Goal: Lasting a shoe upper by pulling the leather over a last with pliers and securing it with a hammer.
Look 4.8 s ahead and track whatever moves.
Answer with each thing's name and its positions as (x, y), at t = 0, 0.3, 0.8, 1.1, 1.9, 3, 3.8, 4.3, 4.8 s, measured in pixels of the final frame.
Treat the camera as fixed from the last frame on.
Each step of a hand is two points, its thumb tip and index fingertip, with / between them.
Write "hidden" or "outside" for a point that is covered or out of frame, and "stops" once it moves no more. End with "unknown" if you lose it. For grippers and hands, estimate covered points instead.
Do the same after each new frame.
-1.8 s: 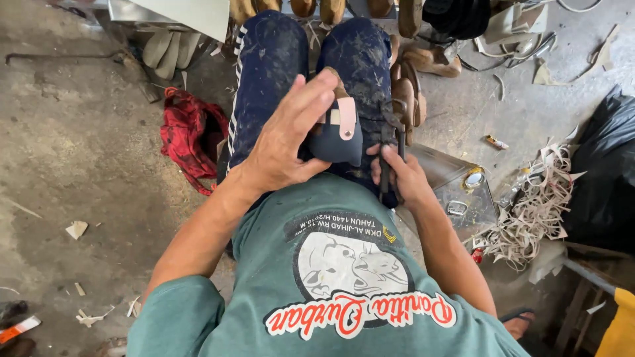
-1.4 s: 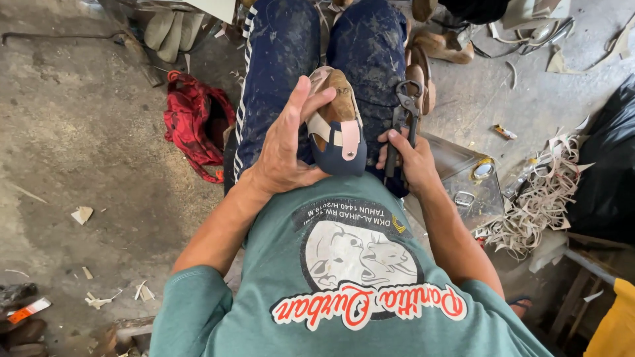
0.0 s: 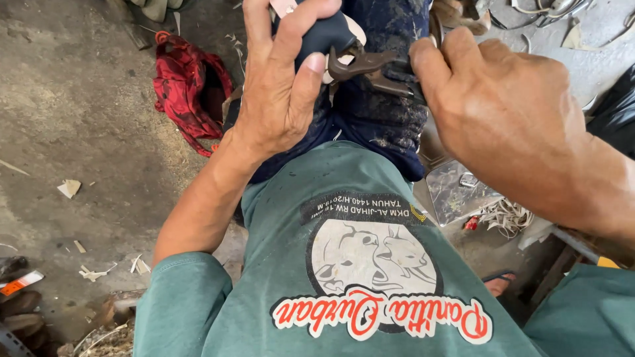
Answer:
cream and navy shoe on a wooden last: (322, 32) (315, 44) (312, 47) (309, 46) (309, 50) (312, 46) (312, 44) (313, 44) (318, 36)
dark metal pincers: (382, 71) (371, 70) (367, 73) (365, 68) (356, 75) (348, 79) (339, 82) (335, 90) (334, 88)
left hand: (312, 56)/(330, 3) (309, 52)/(289, 2) (302, 57)/(300, 23) (296, 57)/(301, 27) (297, 61)/(293, 32) (292, 57)/(278, 20) (289, 58)/(271, 22) (291, 57)/(279, 27) (293, 49)/(283, 21)
right hand: (451, 86)/(436, 54) (439, 79)/(412, 54) (411, 100)/(389, 51) (415, 83)/(384, 47) (394, 90)/(374, 60) (383, 97)/(357, 59) (369, 97)/(349, 64) (346, 103)/(332, 70) (360, 100)/(343, 68)

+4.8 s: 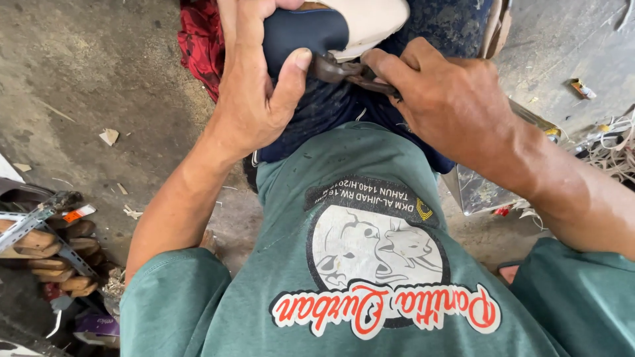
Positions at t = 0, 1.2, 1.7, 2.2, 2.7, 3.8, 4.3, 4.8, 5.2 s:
cream and navy shoe on a wooden last: (333, 30) (331, 29) (327, 33) (316, 38) (316, 37) (320, 37) (401, 16) (422, 4) (408, 4)
dark metal pincers: (357, 75) (344, 85) (333, 93) (349, 88) (341, 84) (331, 94) (428, 110) stops
left hand: (301, 49)/(295, 8) (299, 54)/(277, 1) (294, 57)/(268, 3) (283, 65)/(256, 18) (279, 63)/(251, 16) (287, 66)/(243, 13) (349, 23)/outside outside outside
right hand: (385, 90)/(370, 53) (358, 102)/(350, 79) (340, 112)/(331, 92) (383, 106)/(370, 82) (357, 104)/(356, 79) (335, 109)/(338, 106) (619, 86)/outside outside (458, 44)/(465, 19)

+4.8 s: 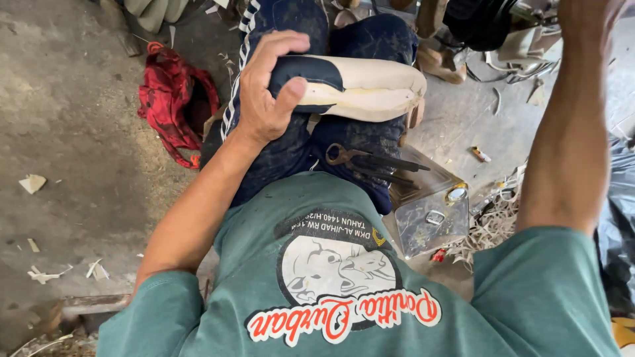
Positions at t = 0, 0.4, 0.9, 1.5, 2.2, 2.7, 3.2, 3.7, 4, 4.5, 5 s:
cream and navy shoe on a wooden last: (342, 87) (333, 86) (316, 87) (310, 85) (322, 84) (306, 80) (289, 81) (315, 75) (312, 75) (312, 74) (297, 83)
cobbler's hammer with a wooden handle: hidden (392, 111) (381, 104) (408, 93) (395, 95) (377, 67) (434, 92) (484, 99) (446, 102) (439, 89) (444, 84)
left hand: (299, 80)/(306, 46) (248, 63)/(303, 52) (238, 55)/(294, 50) (228, 55)/(290, 45) (244, 50)/(288, 33) (217, 40)/(286, 44) outside/(330, 35) (342, 91)/(327, 48) (341, 94)/(331, 48) (341, 96)/(327, 50) (325, 103)/(314, 53)
right hand: outside (371, 116)/(375, 100) (351, 109)/(350, 129) (352, 99)/(350, 119) (371, 120)/(379, 129) (350, 69)/(342, 80) (411, 100)/(417, 90) (446, 119)/(450, 93) (403, 113)/(424, 97) (395, 102)/(423, 112) (406, 93)/(402, 122)

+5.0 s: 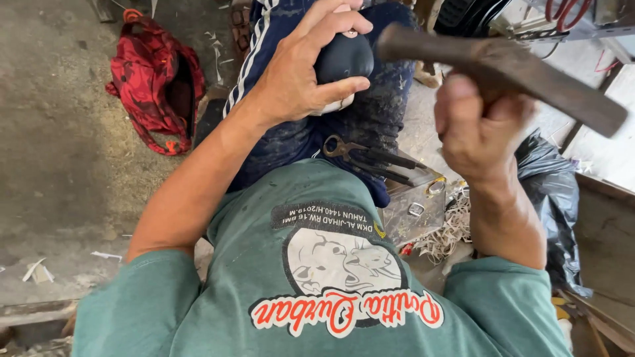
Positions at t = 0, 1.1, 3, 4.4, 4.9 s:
cream and navy shoe on a wooden last: (342, 61) (328, 60) (336, 52) hidden (335, 61)
cobbler's hammer with a wooden handle: (498, 69) (426, 71) (389, 95) (385, 80) (394, 69)
left hand: (365, 83)/(368, 32) (341, 81)/(341, 28) (272, 26)/outside unknown
right hand: (461, 76)/(448, 104) (397, 77)/(390, 101) (365, 103)/(376, 99) (376, 81)/(378, 75) (353, 61)/(363, 45)

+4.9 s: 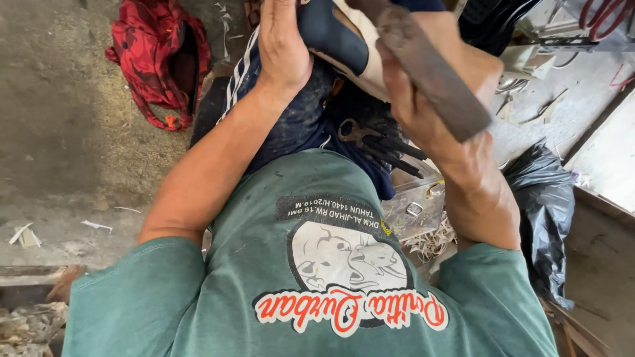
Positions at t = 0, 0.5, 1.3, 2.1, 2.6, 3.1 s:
cream and navy shoe on a wooden last: (352, 48) (363, 47) (384, 46) (407, 57) (410, 50) (413, 51)
cobbler's hammer with a wooden handle: (422, 64) (444, 61) (543, 124) (449, 128) (588, 133) (511, 68)
right hand: (378, 51)/(391, 34) (408, 61)/(418, 50) (469, 151)/(465, 112) (431, 135)/(439, 114) (559, 109)/(548, 97) (526, 65)/(496, 65)

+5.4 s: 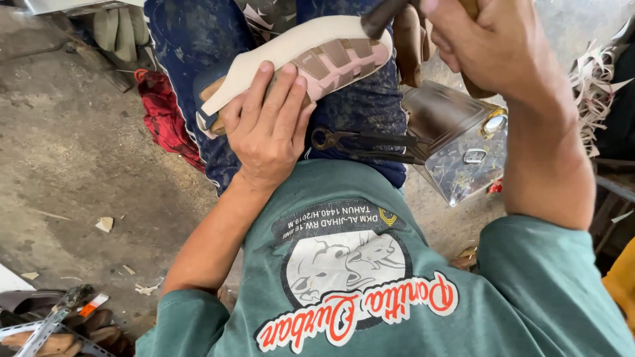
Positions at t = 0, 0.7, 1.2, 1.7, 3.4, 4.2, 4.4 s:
cream and navy shoe on a wooden last: (296, 69) (280, 28) (281, 25) (263, 32) (66, 41) (147, 75) (155, 111)
dark metal pincers: (361, 145) (361, 145) (361, 145) (361, 145) (362, 82) (355, 105) (290, 154)
cobbler's hammer with a wooden handle: (427, 12) (502, 49) (442, 16) hidden hidden hidden hidden
left hand: (312, 104)/(303, 82) outside outside (333, 63)/outside outside (4, 54)/outside (53, 131)/(184, 47)
right hand: outside/(453, 50) (461, 57)/(452, 58) (415, 20)/(419, 7) unknown

